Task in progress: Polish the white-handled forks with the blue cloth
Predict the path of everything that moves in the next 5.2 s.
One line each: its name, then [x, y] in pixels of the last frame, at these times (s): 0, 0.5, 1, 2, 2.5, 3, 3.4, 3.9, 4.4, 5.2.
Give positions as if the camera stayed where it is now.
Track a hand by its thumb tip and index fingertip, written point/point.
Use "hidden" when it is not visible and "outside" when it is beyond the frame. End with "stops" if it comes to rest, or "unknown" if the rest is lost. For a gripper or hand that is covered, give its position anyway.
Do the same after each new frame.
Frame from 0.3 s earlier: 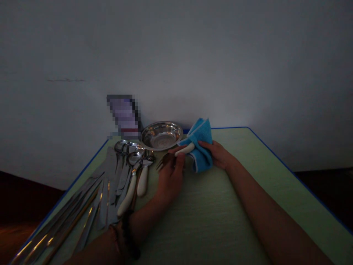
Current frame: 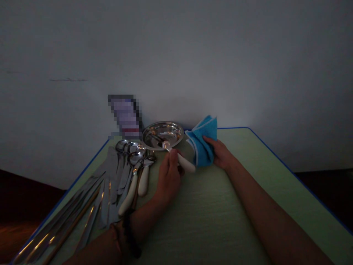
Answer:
white-handled fork: [174, 153] [185, 154] [192, 158] [191, 156] [195, 159] [195, 155] [197, 152] [192, 151] stops
blue cloth: [202, 141] [203, 144] [200, 143] [198, 141] [190, 146] [190, 140] [193, 138] [192, 138] [192, 140] [188, 138]
left hand: [175, 150]/[184, 158] [190, 158]/[191, 167] [196, 161]/[199, 168] [195, 160]/[199, 164] [201, 165]/[200, 173] [198, 163]/[198, 172] [198, 163]/[198, 174] [191, 156]/[192, 162] unknown
right hand: [202, 138]/[198, 137] [206, 133]/[198, 136] [204, 136]/[196, 139] [206, 136]/[198, 136] [198, 143]/[194, 141] [195, 140]/[193, 138] [199, 134]/[195, 140] [196, 139]/[194, 137] [193, 143]/[193, 140] [193, 139]/[190, 139]

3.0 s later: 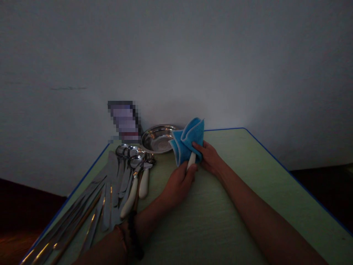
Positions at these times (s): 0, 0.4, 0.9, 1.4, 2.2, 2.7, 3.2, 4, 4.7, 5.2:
white-handled fork: [193, 157] [195, 154] [190, 153] [189, 153] [188, 154] [192, 148] [191, 147] [189, 150] [192, 151] [191, 152]
blue cloth: [188, 142] [191, 141] [189, 141] [189, 142] [186, 141] [195, 138] stops
left hand: [195, 164]/[196, 173] [196, 164]/[197, 175] [189, 158]/[190, 164] unknown
right hand: [193, 143]/[190, 141] [197, 137]/[193, 142] [193, 141]/[192, 139] [191, 145]/[190, 142] [191, 141]/[188, 141] [200, 131]/[194, 133] [192, 138]/[189, 137] [194, 135]/[190, 136] [198, 131]/[193, 135] [196, 133]/[192, 137]

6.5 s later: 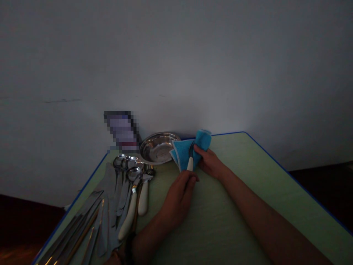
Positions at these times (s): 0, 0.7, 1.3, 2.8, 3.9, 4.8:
right hand: [193, 145]/[192, 149] [198, 155]/[194, 148] [207, 141]/[202, 139] [204, 141]/[198, 141] [201, 140]/[195, 141] [199, 149]/[198, 147]

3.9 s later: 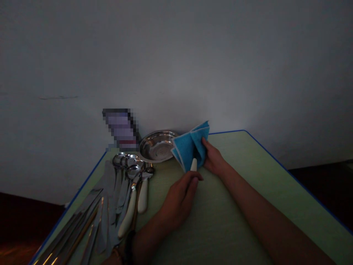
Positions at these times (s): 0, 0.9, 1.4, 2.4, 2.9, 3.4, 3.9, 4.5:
blue cloth: [191, 146] [187, 151] [185, 155] [193, 148] [190, 150] [191, 149] [192, 148] [193, 151]
left hand: [196, 179]/[202, 180] [194, 178]/[199, 179] [197, 181]/[202, 184] [196, 179]/[195, 167] [197, 183]/[200, 170] [196, 182]/[196, 171] [196, 186]/[196, 176] [193, 188]/[199, 175]
right hand: [201, 138]/[195, 138] [199, 147]/[198, 145] [191, 152]/[188, 150] [196, 142]/[193, 143] [194, 145]/[191, 145] [196, 141]/[191, 144] stops

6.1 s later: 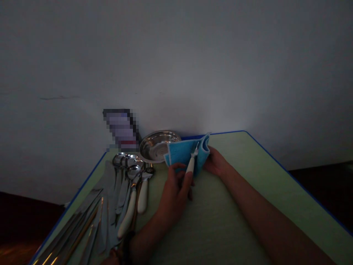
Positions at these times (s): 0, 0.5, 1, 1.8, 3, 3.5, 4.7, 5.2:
white-handled fork: [192, 160] [190, 158] [192, 164] [190, 174] [193, 167] [194, 164] [197, 163] [197, 165]
blue cloth: [188, 154] [194, 154] [187, 160] [181, 160] [184, 155] [186, 152] [186, 152] [185, 154]
left hand: [191, 172]/[186, 168] [190, 172]/[187, 169] [195, 177]/[196, 189] [196, 177]/[195, 188] [194, 177]/[194, 188] [195, 177]/[195, 190] [201, 188]/[204, 178] [202, 188]/[205, 179]
right hand: [198, 150]/[197, 148] [199, 141]/[193, 141] [194, 150]/[189, 150] [191, 155]/[187, 153] [192, 149]/[188, 148] [194, 144]/[191, 143] [194, 144]/[190, 143] [192, 147]/[189, 146]

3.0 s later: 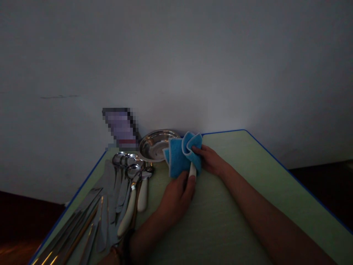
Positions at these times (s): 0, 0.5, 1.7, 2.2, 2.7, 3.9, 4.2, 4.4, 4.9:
white-handled fork: [192, 167] [194, 164] [196, 163] [196, 164] [196, 163] [190, 160] [197, 172] [196, 170] [197, 162]
blue cloth: [184, 155] [186, 151] [186, 152] [185, 154] [187, 152] [190, 146] [185, 158] [187, 157] [189, 152]
left hand: [194, 177]/[194, 188] [194, 176]/[195, 190] [201, 187]/[204, 178] [202, 187]/[205, 179] [200, 188]/[203, 182] [202, 187]/[204, 177] [203, 189]/[208, 181] [202, 189]/[207, 183] [201, 185]/[208, 181]
right hand: [192, 148]/[188, 148] [194, 143]/[191, 143] [194, 143]/[190, 143] [192, 147]/[188, 145] [195, 143]/[190, 145] [202, 137]/[195, 140] [191, 154]/[187, 154] [191, 152]/[188, 152] [198, 138]/[189, 143]

